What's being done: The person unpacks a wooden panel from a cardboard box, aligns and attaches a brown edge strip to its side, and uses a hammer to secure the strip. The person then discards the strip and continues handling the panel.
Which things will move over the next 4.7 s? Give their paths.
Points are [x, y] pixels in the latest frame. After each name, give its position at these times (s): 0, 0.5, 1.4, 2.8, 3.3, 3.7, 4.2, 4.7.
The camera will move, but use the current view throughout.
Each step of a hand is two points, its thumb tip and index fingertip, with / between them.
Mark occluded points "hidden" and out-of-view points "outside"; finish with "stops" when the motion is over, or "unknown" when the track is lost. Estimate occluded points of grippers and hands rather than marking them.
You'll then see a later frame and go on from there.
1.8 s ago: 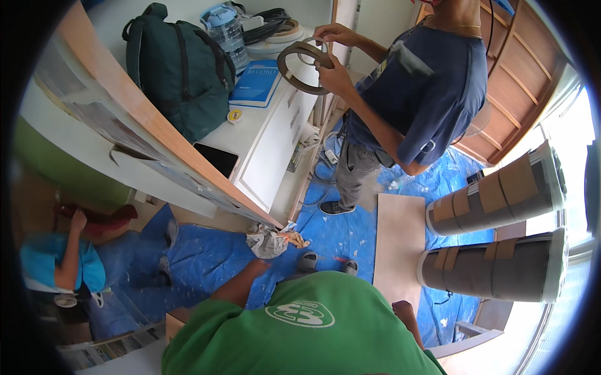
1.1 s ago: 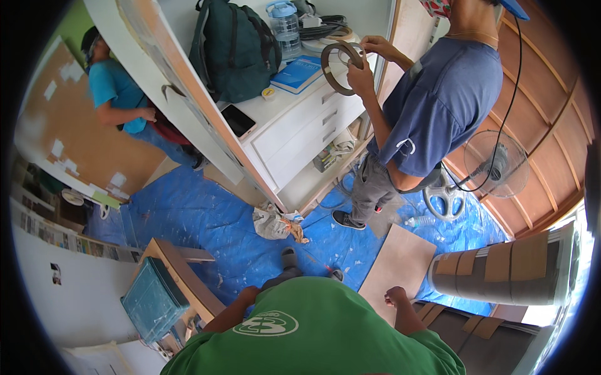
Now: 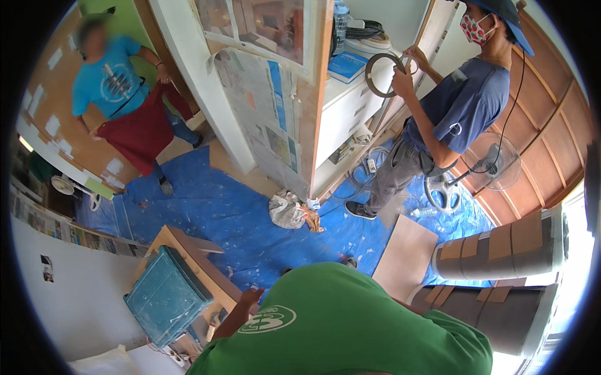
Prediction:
left hand: [265, 289]/[259, 297] [264, 289]/[262, 296] [275, 284]/[275, 291] [249, 273]/[249, 277] [191, 215]/[198, 221] [169, 215]/[176, 219] [160, 219]/[165, 224] [160, 232]/[161, 233]
right hand: [361, 287]/[360, 293] [344, 257]/[349, 272] [333, 241]/[341, 245] [260, 218]/[267, 227] [242, 181]/[245, 180] [241, 166]/[246, 164] [175, 140]/[178, 140] [146, 169]/[150, 169]

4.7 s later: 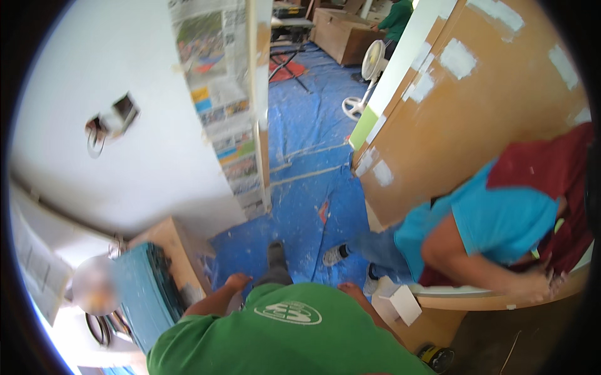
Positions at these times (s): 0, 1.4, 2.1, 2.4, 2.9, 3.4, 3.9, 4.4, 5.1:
left hand: [248, 283]/[248, 280] [297, 275]/[297, 286] [260, 258]/[256, 260] [248, 229]/[248, 235] [267, 200]/[263, 207] [281, 152]/[278, 161] [281, 110]/[278, 119] [286, 77]/[285, 83] [293, 78]/[290, 81]
right hand: [336, 285]/[336, 288] [328, 167]/[329, 169] [348, 182]/[353, 187] [345, 193]/[351, 196] [346, 168]/[352, 173] [351, 125]/[352, 129] [351, 118]/[351, 121] [345, 92]/[345, 96] [343, 63]/[345, 66]

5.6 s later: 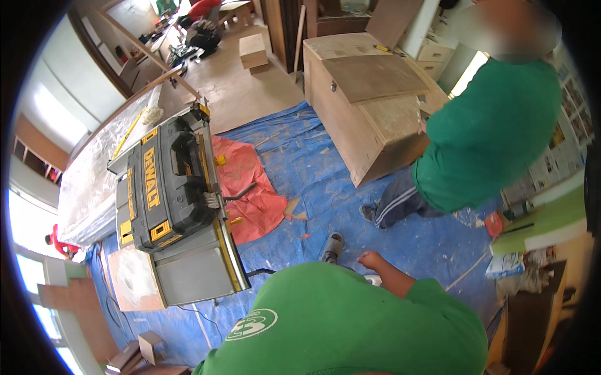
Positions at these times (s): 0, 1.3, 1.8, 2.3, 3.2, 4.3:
left hand: [257, 309]/[253, 311] [264, 154]/[267, 167] [253, 135]/[253, 144] [246, 118]/[243, 125] [296, 46]/[293, 49] outside
right hand: [355, 260]/[360, 261] [346, 142]/[348, 147] [344, 77]/[343, 81] [331, 53]/[331, 61] [302, 82]/[302, 91] [259, 128]/[258, 131]

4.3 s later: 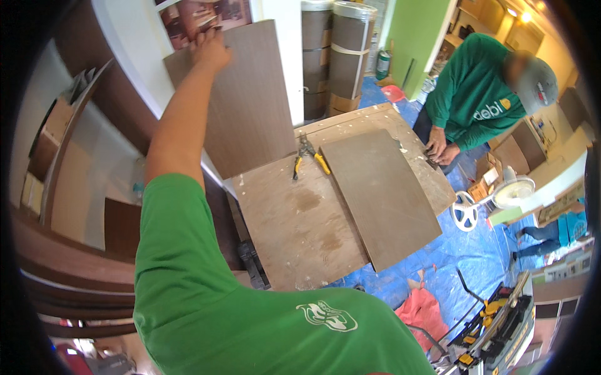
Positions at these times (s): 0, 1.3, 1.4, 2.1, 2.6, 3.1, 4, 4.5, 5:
brown laminated wooden panel: [242, 101] [246, 115] [248, 117] [270, 113] [261, 90] [313, 100] [489, 260] [483, 232] [492, 225]
left hand: [228, 49]/[218, 33] [188, 121]/[156, 124] [193, 134]/[172, 129] [225, 130]/[219, 122] [262, 58]/[248, 49] [356, 70]/[307, 5] [539, 236]/[544, 218] [506, 189]/[505, 177] [530, 207]/[534, 201]
right hand: [391, 331]/[391, 331] [392, 323]/[393, 320] [393, 323]/[394, 319] [393, 307]/[392, 313] [377, 332]/[376, 340] [412, 294]/[419, 279] [513, 321]/[523, 311] [514, 251]/[514, 251] [519, 233]/[519, 232]

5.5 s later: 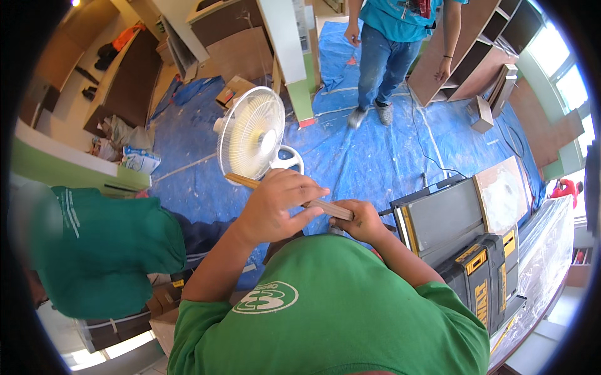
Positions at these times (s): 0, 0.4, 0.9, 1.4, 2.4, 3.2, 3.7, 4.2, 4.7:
brown laminated wooden panel: [302, 199] [345, 158] [332, 93] [341, 64] [387, 16] outside outside outside outside
left hand: [319, 215]/[323, 196] [352, 156]/[357, 141] [327, 81]/[334, 67] [328, 50]/[334, 36] [388, 4]/[394, 3] outside outside outside outside
right hand: [332, 220]/[332, 205] [357, 193]/[362, 182] [348, 126]/[355, 122] [360, 86]/[366, 86] [393, 34]/[397, 36] [396, 4]/[398, 5] outside outside outside

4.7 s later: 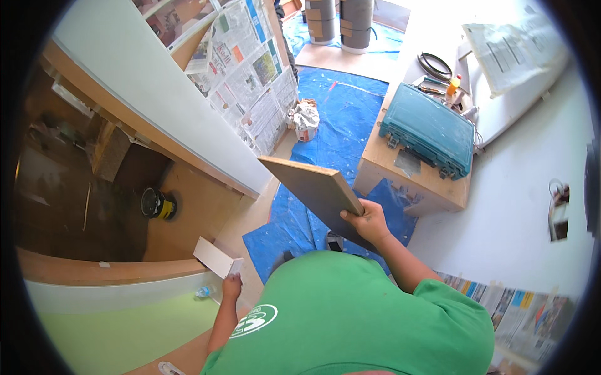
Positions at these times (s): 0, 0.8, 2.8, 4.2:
brown laminated wooden panel: [317, 195] [303, 68] outside [437, 7]
left hand: [239, 273]/[239, 282] [270, 70]/[279, 77] outside outside
right hand: [342, 214]/[347, 209] [319, 85]/[326, 86] [414, 4]/[419, 5] [427, 11]/[435, 12]

